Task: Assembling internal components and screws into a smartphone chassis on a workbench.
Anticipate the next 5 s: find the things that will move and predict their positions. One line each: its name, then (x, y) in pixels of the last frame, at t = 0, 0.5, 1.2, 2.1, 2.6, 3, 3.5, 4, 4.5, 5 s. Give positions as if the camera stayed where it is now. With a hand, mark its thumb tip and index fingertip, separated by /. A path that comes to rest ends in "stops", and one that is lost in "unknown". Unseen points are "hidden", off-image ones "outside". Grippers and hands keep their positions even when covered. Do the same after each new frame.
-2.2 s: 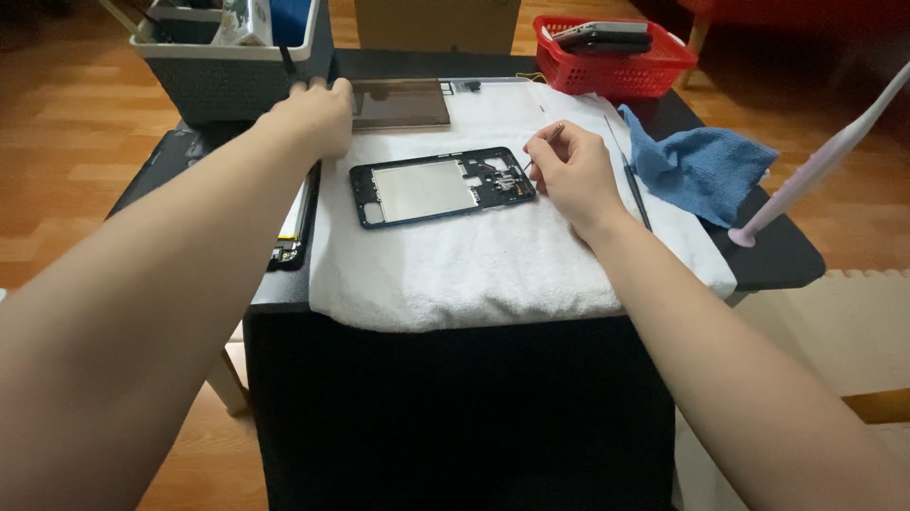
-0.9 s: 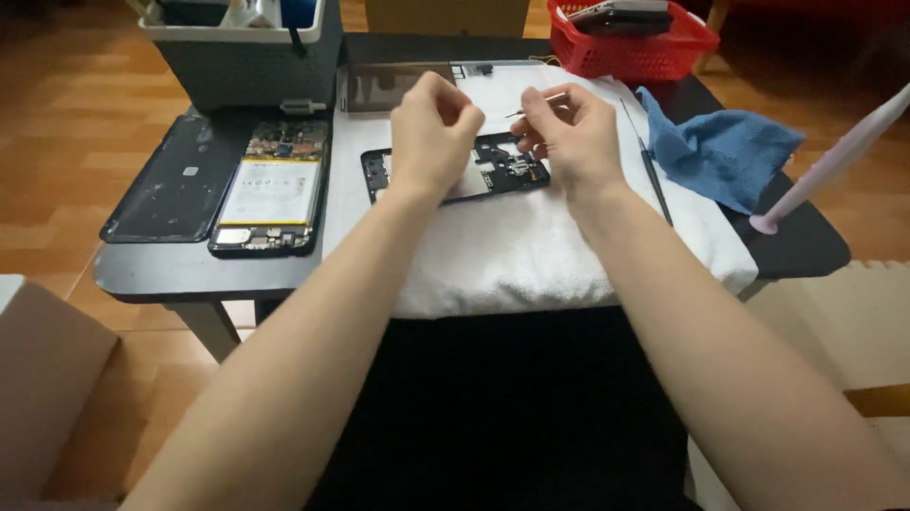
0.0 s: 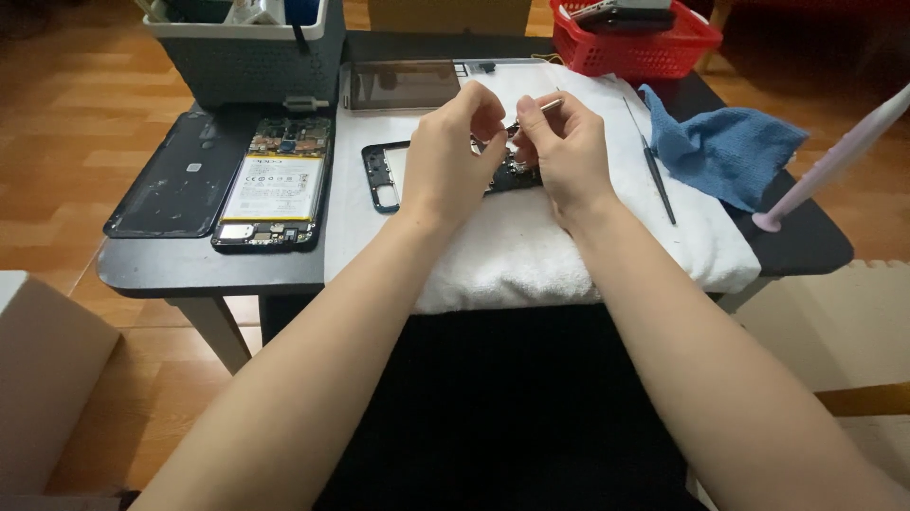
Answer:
small silver screwdriver: (536, 115) (538, 114) (534, 116) (536, 115) (540, 117) (539, 114) (556, 133) (546, 132) stops
left hand: (495, 138)/(496, 125) (501, 139)/(499, 124) (494, 131)/(489, 121) (499, 132)/(494, 117) (506, 127)/(494, 114) (505, 131)/(499, 133) (500, 159)/(523, 169) (495, 166)/(517, 171) stops
right hand: (520, 99)/(525, 122) (522, 97)/(531, 122) (513, 101)/(519, 126) (521, 97)/(525, 127) (524, 98)/(532, 123) (523, 98)/(533, 118) (533, 128)/(546, 141) (524, 137)/(530, 143) (521, 139)/(535, 151) (521, 140)/(535, 152)

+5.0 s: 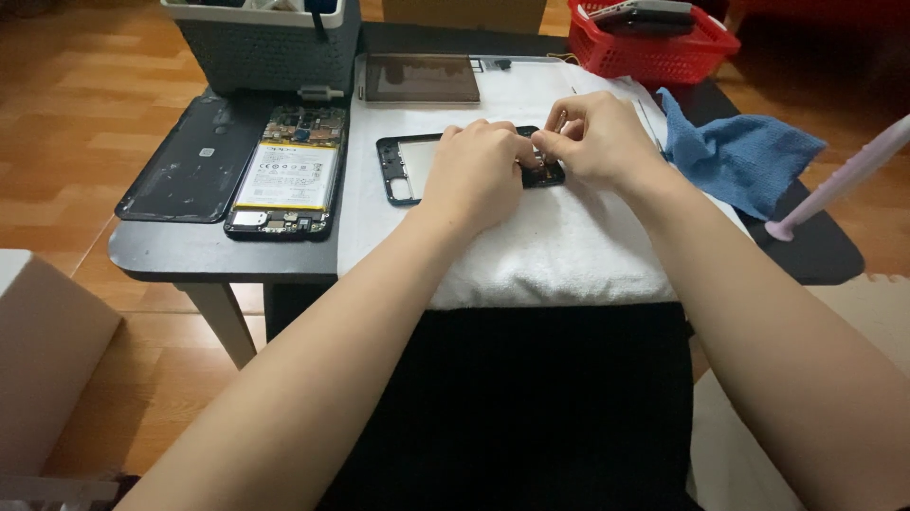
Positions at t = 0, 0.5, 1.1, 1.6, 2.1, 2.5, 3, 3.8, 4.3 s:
right hand: (536, 138)/(551, 150) (531, 141)/(568, 152) (535, 151)/(554, 164) (528, 147)/(569, 177) (543, 129)/(562, 138) (541, 143)/(561, 140) (533, 138)/(566, 146) (541, 147)/(570, 144) (531, 142)/(573, 151)

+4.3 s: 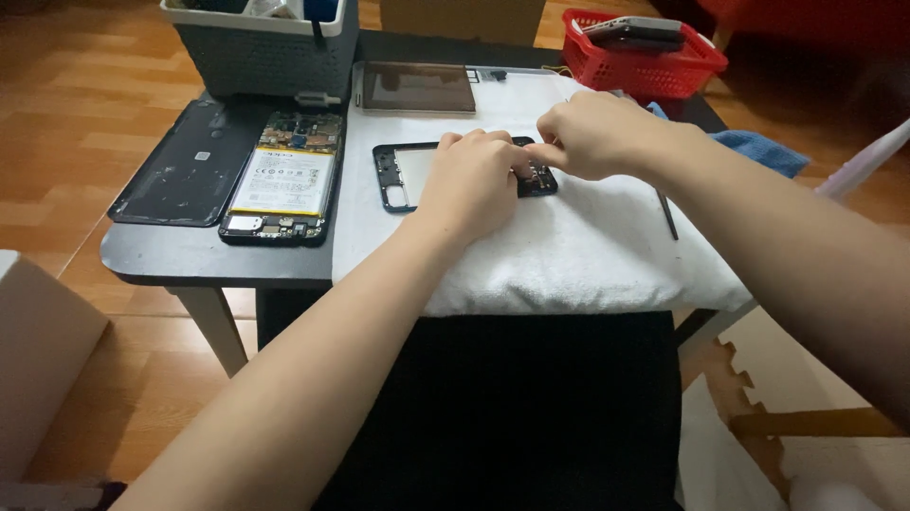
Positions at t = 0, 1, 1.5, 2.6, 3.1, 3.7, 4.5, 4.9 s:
right hand: (528, 150)/(569, 160) (554, 157)/(548, 161) (547, 145)/(537, 153) (548, 153)/(554, 158) (530, 140)/(569, 168) (536, 152)/(582, 164) (545, 156)/(548, 155) (539, 154)/(550, 162)

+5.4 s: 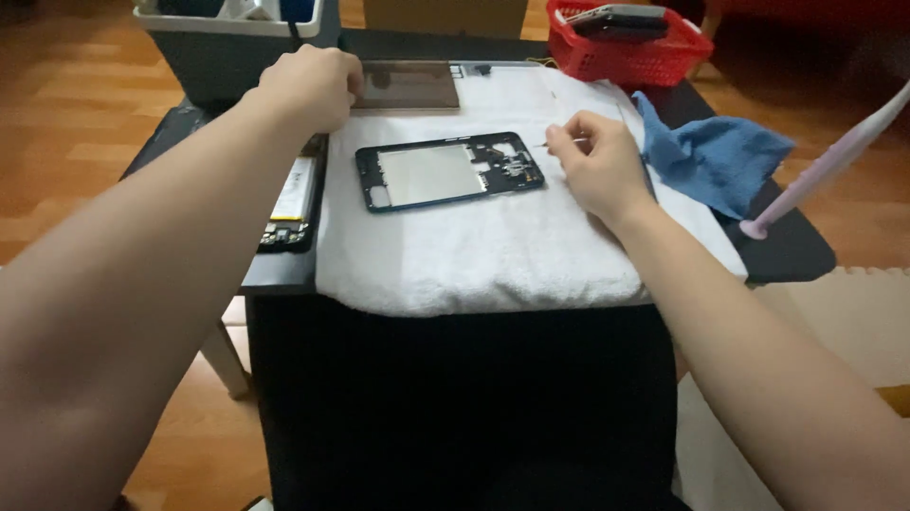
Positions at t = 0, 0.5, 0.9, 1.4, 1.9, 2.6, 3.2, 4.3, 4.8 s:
small silver screwdriver: (564, 142) (559, 149) (559, 149) (561, 140) (544, 115) (534, 125) (527, 129) (535, 127) (537, 126)
left hand: (339, 103)/(358, 93) (335, 114)/(348, 101) (331, 106)/(350, 103) (343, 95)/(355, 67) (482, 143)/(493, 141) (493, 145)/(494, 142) (491, 148)/(495, 135) (505, 149)/(490, 138) (504, 157)/(495, 146)
right hand: (548, 128)/(556, 154) (542, 136)/(552, 163) (540, 139)/(554, 165) (536, 135)/(557, 150) (531, 97)/(542, 118) (523, 106)/(521, 128) (511, 115)/(512, 131) (518, 112)/(524, 134) (520, 113)/(528, 133)

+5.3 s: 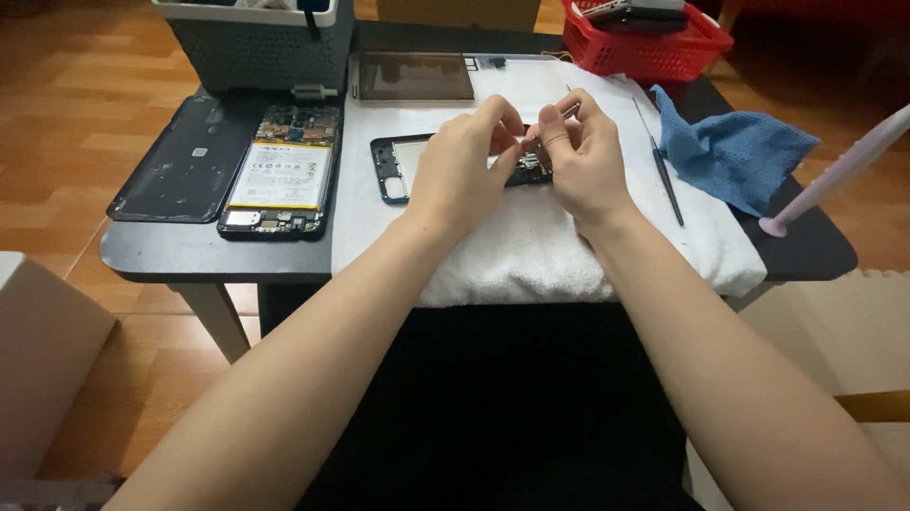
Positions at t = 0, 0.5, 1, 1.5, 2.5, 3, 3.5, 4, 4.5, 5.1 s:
left hand: (516, 150)/(513, 140) (519, 150)/(514, 138) (515, 153)/(513, 139) (510, 152)/(512, 135) (509, 154)/(509, 140) (510, 156)/(510, 140) (509, 163)/(514, 138) stops
right hand: (542, 105)/(547, 127) (541, 103)/(548, 128) (540, 104)/(547, 129) (537, 108)/(543, 130) (533, 109)/(542, 136) (532, 112)/(542, 135) (528, 111)/(531, 133) stops

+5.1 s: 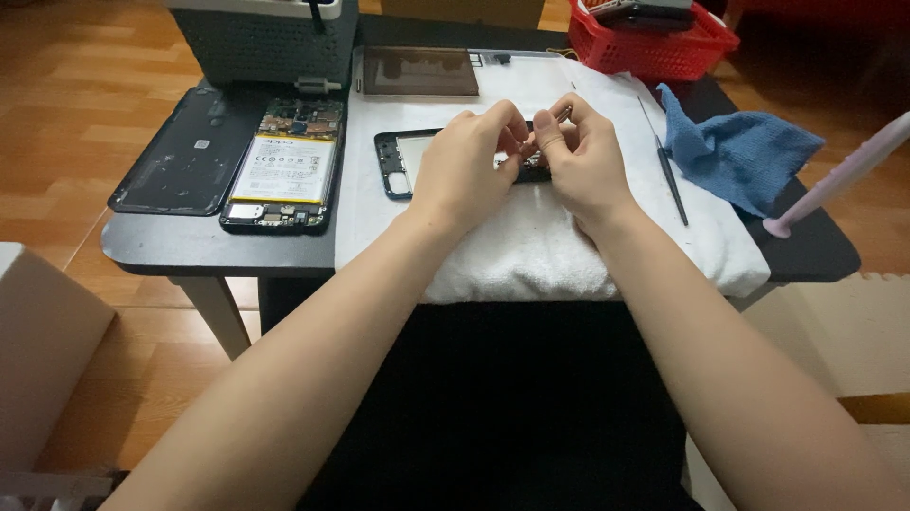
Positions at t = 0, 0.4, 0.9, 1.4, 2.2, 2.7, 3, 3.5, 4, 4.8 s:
small silver screwdriver: (555, 121) (554, 121) (553, 116) (532, 129) (535, 133) (533, 137) (532, 137) (533, 138) (572, 122) (593, 120)
left hand: (513, 164)/(518, 140) (511, 166)/(519, 142) (475, 150)/(487, 137) (490, 150)/(496, 150) (490, 152)/(496, 156) (491, 152)/(499, 155) (491, 151)/(498, 155) (490, 151)/(500, 156) (478, 133)/(478, 112) (535, 169)/(540, 171)
right hand: (534, 109)/(536, 133) (532, 107)/(534, 132) (539, 96)/(551, 119) (519, 125)/(529, 139) (524, 130)/(534, 144) (521, 134)/(529, 151) (520, 136)/(528, 150) (520, 137)/(529, 152) (560, 101)/(566, 124) (583, 99)/(586, 127)

